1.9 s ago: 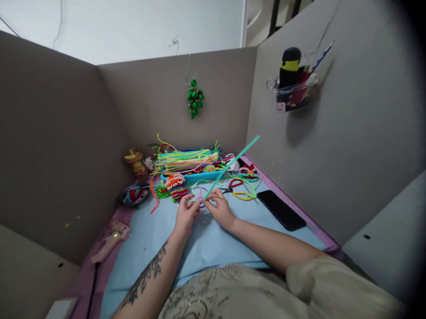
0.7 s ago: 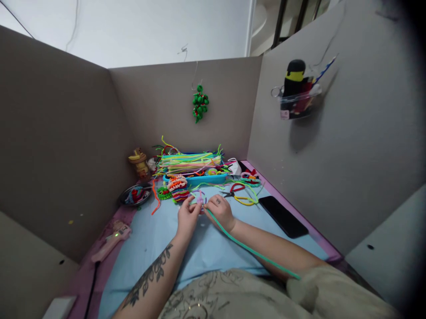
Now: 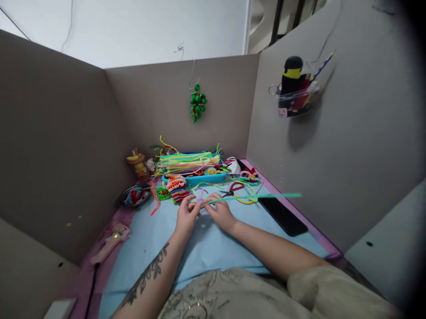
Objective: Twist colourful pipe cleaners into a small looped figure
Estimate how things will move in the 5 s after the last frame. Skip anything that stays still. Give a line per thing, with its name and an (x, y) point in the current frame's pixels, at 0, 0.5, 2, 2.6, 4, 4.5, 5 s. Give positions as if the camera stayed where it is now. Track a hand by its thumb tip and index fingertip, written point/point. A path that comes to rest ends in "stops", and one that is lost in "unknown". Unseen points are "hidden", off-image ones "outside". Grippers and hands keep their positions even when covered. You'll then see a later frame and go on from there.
mint green pipe cleaner: (250, 198) (248, 201) (223, 188) (229, 185) (218, 192) (216, 188) (214, 185)
left hand: (202, 203)/(196, 198) (202, 202)/(196, 197) (204, 205)/(201, 203) (204, 205)/(200, 203) (199, 202)/(196, 195) (194, 199)/(190, 194) (194, 199)/(190, 193)
right hand: (205, 204)/(203, 205) (204, 204)/(202, 203) (205, 202)/(210, 207) (207, 200)/(208, 201) (212, 193)/(214, 200) (221, 195)/(219, 183) (230, 185)/(227, 185)

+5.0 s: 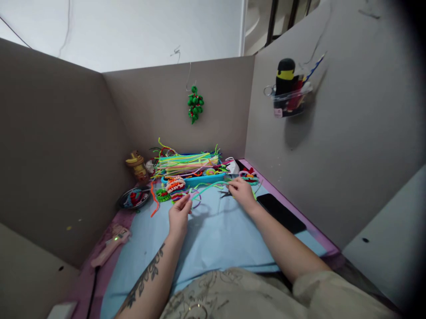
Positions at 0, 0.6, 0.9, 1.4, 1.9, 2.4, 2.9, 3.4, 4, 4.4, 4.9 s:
mint green pipe cleaner: (213, 185) (213, 182) (216, 187) (214, 194) (209, 183) (206, 178) (198, 163) (183, 190) (197, 205) (195, 208) (195, 212)
lilac pipe cleaner loop: (194, 198) (204, 202) (206, 203) (204, 199) (202, 196) (201, 193) (194, 179) (180, 181) (202, 189) stops
left hand: (193, 200)/(189, 194) (201, 204)/(199, 198) (203, 206)/(202, 200) (200, 205)/(199, 199) (197, 203)/(194, 196) (196, 201)/(193, 194) (192, 185)/(186, 179) (179, 187)/(175, 181) (198, 195)/(196, 189) (197, 195)/(196, 189) (201, 197)/(200, 191)
right hand: (229, 185)/(225, 185) (221, 188)/(219, 188) (215, 195)/(216, 194) (208, 204)/(211, 203) (199, 214)/(199, 217) (197, 209)/(198, 210) (197, 193)/(199, 201) (196, 223)/(202, 229) (212, 190)/(209, 190) (208, 194)/(208, 195) (209, 193)/(206, 191)

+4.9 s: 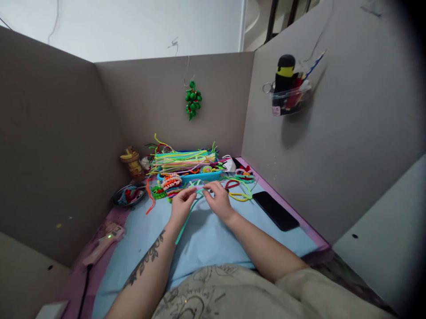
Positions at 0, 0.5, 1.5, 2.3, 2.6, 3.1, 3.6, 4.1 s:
mint green pipe cleaner: (190, 209) (190, 211) (189, 209) (182, 214) (185, 214) (197, 220) (206, 216) (205, 217)
left hand: (197, 195)/(196, 188) (197, 195)/(196, 190) (192, 191)/(184, 186) (190, 190)/(183, 186) (191, 190)/(184, 186) (195, 193)/(189, 190) (198, 195)/(192, 194) (199, 196)/(195, 194)
right hand: (205, 190)/(203, 189) (203, 192)/(202, 192) (205, 195)/(198, 190) (185, 228)/(178, 230) (197, 199)/(192, 197) (199, 194)/(198, 194) stops

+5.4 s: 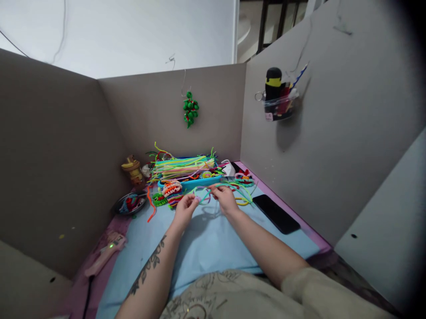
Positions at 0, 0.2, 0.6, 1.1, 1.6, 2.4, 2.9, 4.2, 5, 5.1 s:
mint green pipe cleaner: (217, 185) (216, 185) (216, 186) (212, 187) (211, 184) (212, 184) (211, 184) (202, 191) stops
right hand: (210, 186)/(208, 189) (208, 188)/(206, 188) (202, 197)/(202, 196) (201, 199)/(206, 202) (204, 195)/(208, 200) (204, 194)/(208, 200) (202, 197)/(206, 201) (206, 191)/(210, 195) (205, 193)/(208, 199) (205, 193)/(208, 199)

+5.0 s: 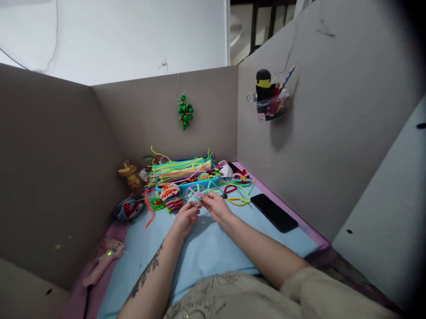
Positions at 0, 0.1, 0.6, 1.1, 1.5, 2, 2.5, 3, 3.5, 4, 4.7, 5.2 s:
left hand: (198, 208)/(197, 203) (199, 207)/(197, 204) (197, 210)/(196, 206) (196, 208)/(195, 205) (195, 206)/(195, 202) (192, 203)/(192, 202) (189, 202)/(191, 200) (189, 202)/(190, 201) (190, 201)/(191, 201) (190, 200)/(187, 201) (198, 205)/(194, 196) (190, 200)/(185, 192)
right hand: (203, 195)/(206, 201) (202, 196)/(206, 201) (199, 198)/(203, 203) (200, 198)/(203, 203) (202, 196)/(206, 202) (202, 196)/(206, 202) (204, 194)/(207, 196) (203, 195)/(205, 197) (204, 194)/(207, 197) (203, 194)/(207, 200) (198, 200)/(202, 206) (210, 192)/(209, 186)

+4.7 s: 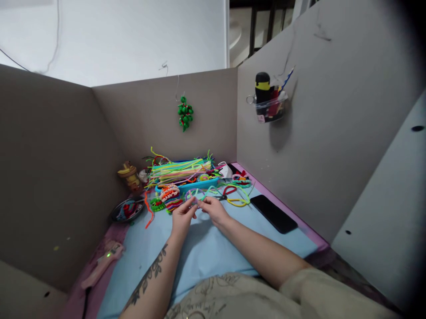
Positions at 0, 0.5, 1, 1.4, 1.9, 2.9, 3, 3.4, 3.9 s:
mint green pipe cleaner: (203, 194) (203, 191) (202, 192) (204, 184) (203, 185) (198, 201) stops
left hand: (198, 206)/(194, 197) (189, 201)/(185, 193) (187, 200)/(185, 194) (188, 201)/(187, 195) (193, 203)/(191, 198) stops
right hand: (198, 201)/(202, 207) (210, 193)/(209, 187) (212, 196)/(210, 198) (213, 189)/(214, 191) (212, 189)/(214, 191) (200, 204)/(202, 205) (199, 206)/(198, 205) (198, 205)/(199, 206) (199, 204)/(201, 207)

